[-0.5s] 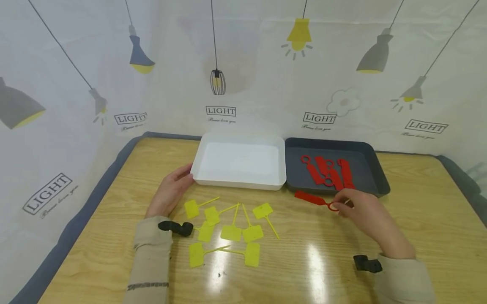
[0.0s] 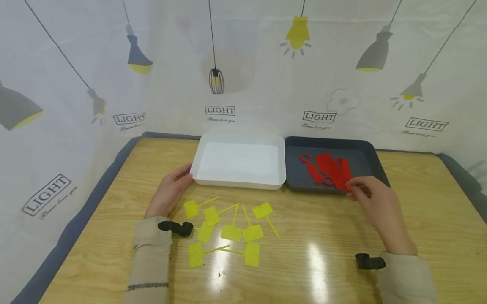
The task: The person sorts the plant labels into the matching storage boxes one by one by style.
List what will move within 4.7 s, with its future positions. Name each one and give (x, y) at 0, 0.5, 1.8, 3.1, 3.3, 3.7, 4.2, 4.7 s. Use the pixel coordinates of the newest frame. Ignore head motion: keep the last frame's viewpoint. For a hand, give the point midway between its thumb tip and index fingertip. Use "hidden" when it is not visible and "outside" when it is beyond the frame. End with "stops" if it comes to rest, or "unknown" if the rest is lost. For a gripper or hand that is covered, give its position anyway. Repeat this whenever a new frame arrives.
red ring-top plant label: (333, 171) (358, 165) (360, 168) (350, 173) stops
right hand: (343, 185) (359, 180) (359, 176) (349, 181) (347, 180) (361, 169) (385, 166) (384, 172)

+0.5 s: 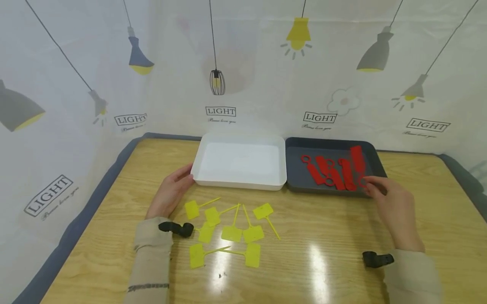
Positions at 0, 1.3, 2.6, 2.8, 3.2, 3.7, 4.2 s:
red ring-top plant label: (359, 165) (361, 169) (351, 174) stops
right hand: (360, 180) (360, 177) (350, 182) (348, 181) (362, 170) (386, 167) (385, 173)

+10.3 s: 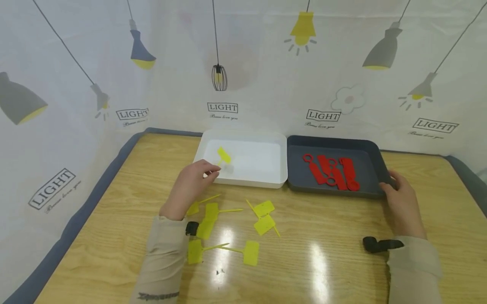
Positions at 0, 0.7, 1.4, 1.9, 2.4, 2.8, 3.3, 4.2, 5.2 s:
left hand: (222, 172) (221, 170) (223, 174) (224, 177) (227, 179) (227, 179) (227, 180) (234, 176) (247, 197)

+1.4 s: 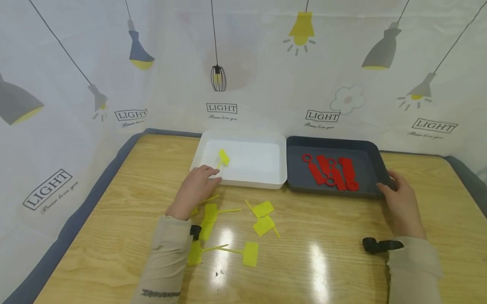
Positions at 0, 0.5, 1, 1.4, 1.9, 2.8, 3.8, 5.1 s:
left hand: (222, 174) (223, 177) (226, 180) (226, 180) (226, 181) (233, 177) (246, 198) (243, 201)

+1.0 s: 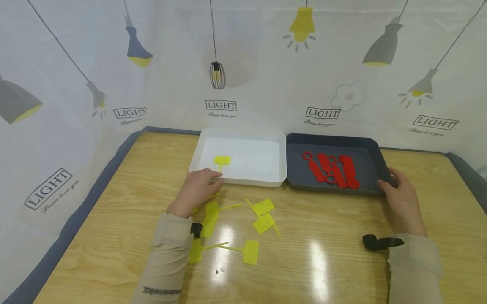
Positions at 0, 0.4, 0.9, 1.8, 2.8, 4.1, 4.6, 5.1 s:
yellow T-shaped plant label: (262, 220) (262, 220) (262, 220) (262, 220) (262, 220) (267, 217) (269, 206) (271, 208)
left hand: (225, 178) (226, 178) (225, 179) (232, 175) (246, 196) (243, 199) (243, 202) (244, 203)

